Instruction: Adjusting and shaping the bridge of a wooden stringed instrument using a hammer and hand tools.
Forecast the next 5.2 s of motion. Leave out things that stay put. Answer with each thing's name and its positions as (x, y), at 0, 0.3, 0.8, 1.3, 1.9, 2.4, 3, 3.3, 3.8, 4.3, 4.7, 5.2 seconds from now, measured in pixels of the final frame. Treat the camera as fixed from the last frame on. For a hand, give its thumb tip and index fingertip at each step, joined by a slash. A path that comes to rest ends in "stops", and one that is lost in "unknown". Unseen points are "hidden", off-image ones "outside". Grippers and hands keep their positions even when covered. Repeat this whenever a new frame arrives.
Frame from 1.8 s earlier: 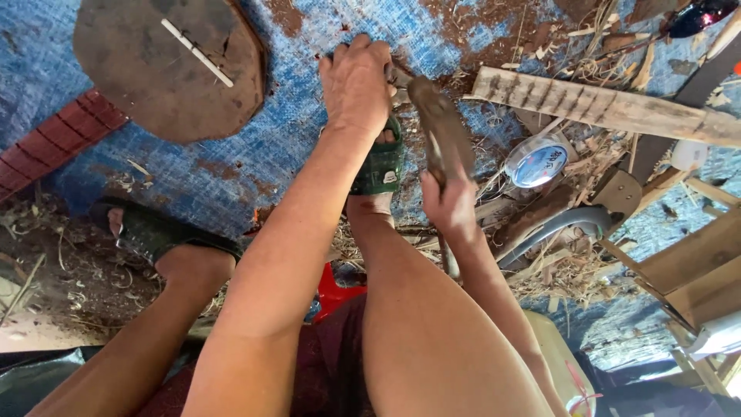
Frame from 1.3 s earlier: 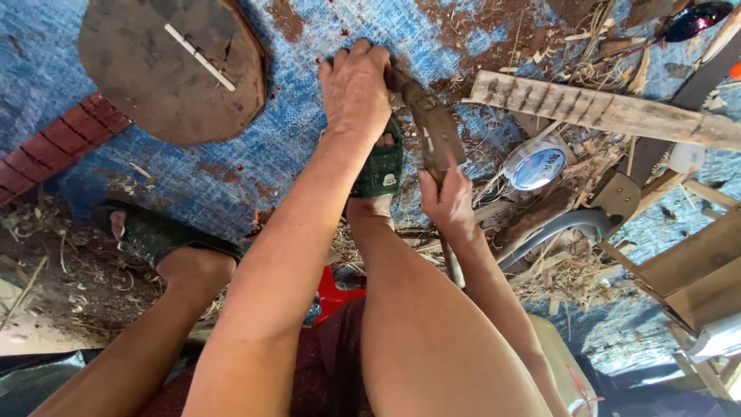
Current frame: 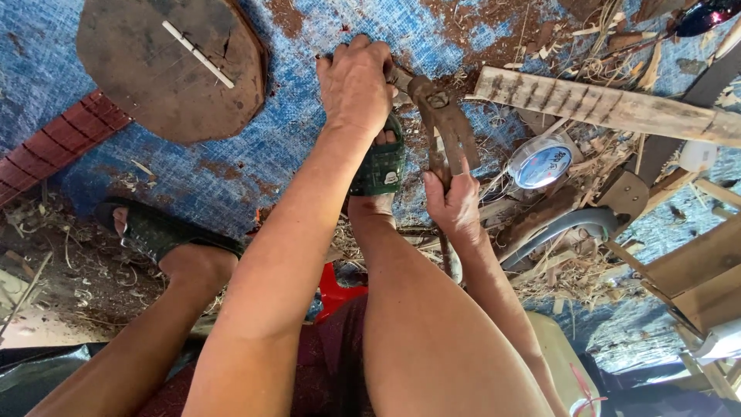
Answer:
claw hammer with wooden handle: (440, 145) (444, 151) (447, 157) (471, 151) (455, 150) (450, 150) (450, 152) (449, 149) (449, 150) (448, 150) (439, 148) (439, 139)
small flat triangular piece: (397, 81) (401, 82) (403, 83) (407, 83) (407, 83) (407, 83) (407, 83) (407, 83) (407, 83) (402, 83) (397, 80) (378, 65)
left hand: (385, 86)/(386, 67) (388, 89)/(385, 73) (385, 91)/(385, 75) (406, 102)/(389, 85) (407, 92)/(390, 71) (399, 79)/(390, 81) (394, 83)/(393, 81) (392, 79)/(389, 76) (383, 93)/(381, 82) (382, 95)/(385, 92) (387, 92)/(377, 84) (390, 96)/(386, 103)
right hand: (430, 174)/(444, 149) (433, 183)/(443, 152) (433, 188)/(444, 164) (449, 174)/(457, 162) (437, 183)/(447, 159) (434, 182)/(446, 170) (432, 182)/(446, 161) (431, 180)/(447, 157) (432, 182)/(449, 158) (430, 179)/(450, 152) (424, 179)/(430, 172) (424, 173)/(433, 166)

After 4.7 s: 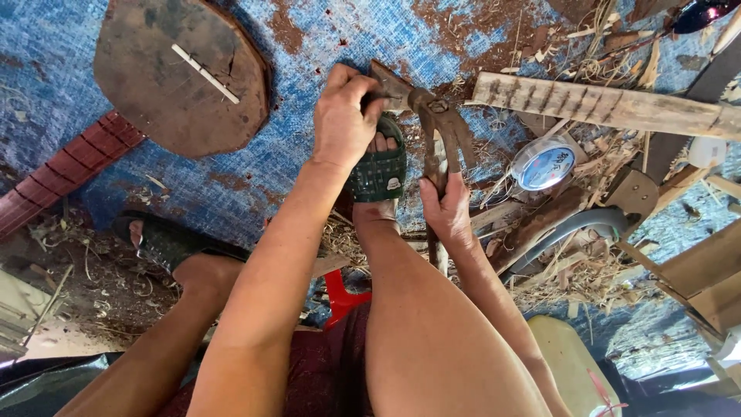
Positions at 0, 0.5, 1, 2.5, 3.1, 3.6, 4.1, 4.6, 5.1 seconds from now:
claw hammer with wooden handle: (437, 151) (437, 142) (459, 117) (434, 113) (435, 117) (432, 122) (443, 128) (418, 111) (408, 109)
wooden stringed instrument with red neck: (146, 108) (146, 108) (146, 108) (146, 108) (175, 113) (146, 109) (116, 111) stops
small flat triangular piece: (390, 86) (371, 72) (336, 72) (334, 62) (313, 84) (313, 84) (313, 84) (332, 84) (331, 92)
left hand: (384, 98)/(374, 91) (386, 101)/(383, 108) (360, 69)/(355, 82) (348, 54)/(341, 56) (188, 153)/(136, 109) (141, 153)/(101, 115) (156, 115)/(124, 93) (363, 76)/(352, 71) (344, 74)/(340, 68)
right hand: (423, 181)/(428, 174) (424, 175)/(432, 168) (443, 154)/(450, 131) (422, 152)/(440, 113) (423, 151)/(430, 127) (422, 157)/(425, 140) (435, 163)/(436, 147) (410, 153)/(426, 110) (404, 147)/(412, 110)

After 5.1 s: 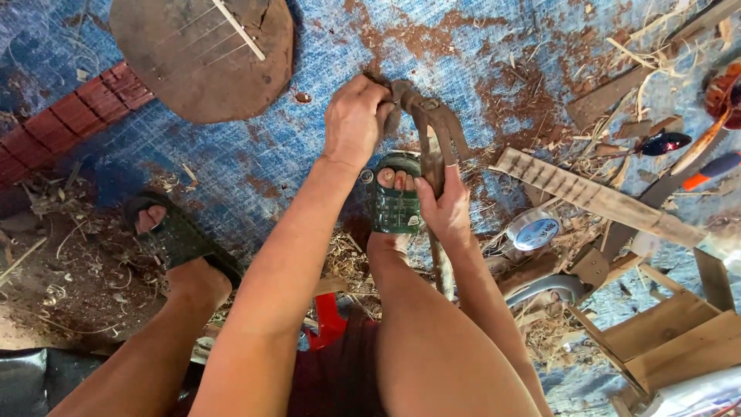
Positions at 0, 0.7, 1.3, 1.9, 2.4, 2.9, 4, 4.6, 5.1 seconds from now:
claw hammer with wooden handle: (432, 151) (430, 143) (427, 143) (441, 143) (440, 141) (433, 141) (443, 160) (431, 149) (434, 148)
left hand: (385, 107)/(384, 101) (386, 100)/(387, 94) (377, 99)/(385, 92) (379, 100)/(389, 94) (379, 101)/(386, 95) (376, 116)/(373, 87) (389, 117)/(371, 111) stops
right hand: (421, 182)/(435, 153) (421, 170)/(443, 140) (418, 169)/(441, 140) (426, 176)/(447, 146) (427, 170)/(440, 147) (423, 166)/(441, 129) (431, 192)/(448, 157) (421, 180)/(432, 157) (420, 179)/(433, 157)

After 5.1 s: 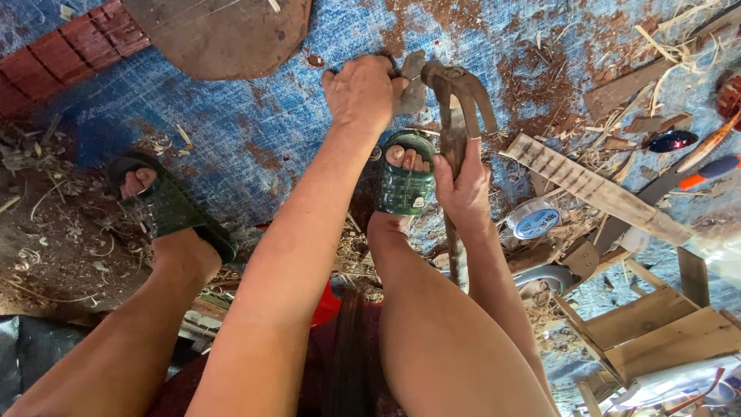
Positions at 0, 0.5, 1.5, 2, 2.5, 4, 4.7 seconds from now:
claw hammer with wooden handle: (455, 127) (440, 121) (445, 130) (445, 132) (450, 132) (441, 128) (446, 131)
left hand: (401, 84)/(391, 81) (396, 85)/(393, 83) (400, 90)/(395, 85) (407, 88)/(409, 83) (409, 88)/(409, 77) (396, 90)/(392, 88) (396, 91)/(394, 86)
right hand: (438, 159)/(453, 137) (430, 151)/(453, 121) (432, 161)/(452, 133) (429, 159)/(454, 130) (433, 162)/(443, 149) (432, 157)/(457, 127) (440, 161)/(456, 133)

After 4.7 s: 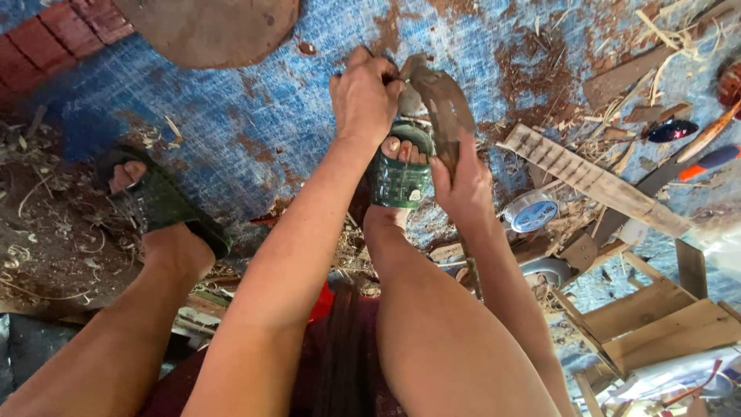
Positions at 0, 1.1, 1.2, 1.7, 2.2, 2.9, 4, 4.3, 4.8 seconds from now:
claw hammer with wooden handle: (445, 127) (449, 137) (448, 137) (449, 140) (441, 136) (445, 138) (462, 159) (468, 155) (449, 156)
left hand: (394, 87)/(393, 82) (408, 94)/(395, 86) (409, 94)/(394, 84) (409, 95)/(395, 85) (405, 97)/(393, 90) (399, 96)/(390, 89) (391, 96)/(389, 87) (400, 103)/(388, 91) (403, 88)/(389, 83)
right hand: (438, 158)/(454, 129) (435, 172)/(453, 146) (432, 172)/(456, 140) (433, 167)/(445, 147) (420, 162)/(445, 136) (422, 167)/(435, 159) (439, 190)/(460, 180) (444, 179)/(461, 155) (431, 188)/(458, 158)

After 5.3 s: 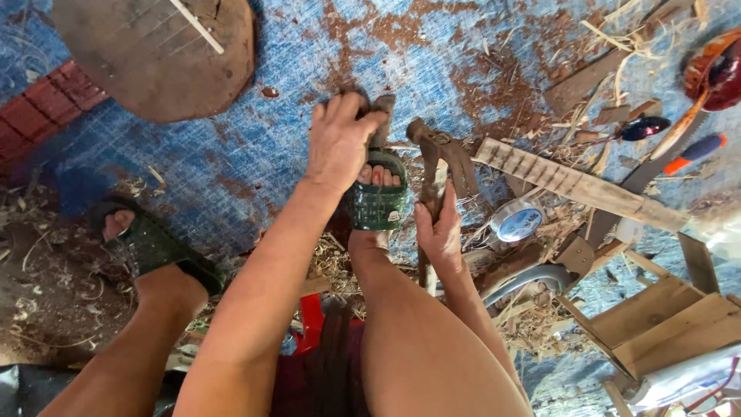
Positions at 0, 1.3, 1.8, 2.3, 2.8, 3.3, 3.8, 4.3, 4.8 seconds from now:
claw hammer with wooden handle: (437, 174) (427, 169) (432, 168) (432, 169) (429, 170) (427, 170) (425, 169) (424, 171) (418, 169)
wooden stringed instrument with red neck: (108, 67) (164, 73) (238, 98) stops
left hand: (382, 121)/(383, 120) outside (321, 113)/(329, 113) (317, 104)/(305, 74) (316, 101)/(301, 73) (322, 101)/(318, 82) (327, 104)/(321, 87) (328, 100)/(324, 99) (333, 102)/(331, 103)
right hand: (420, 207)/(439, 179) (412, 200)/(435, 170) (416, 197)/(433, 167) (416, 201)/(436, 169) (410, 203)/(438, 172) (410, 203)/(441, 171) (408, 204)/(441, 170) (401, 205)/(425, 169) (396, 203)/(413, 178)

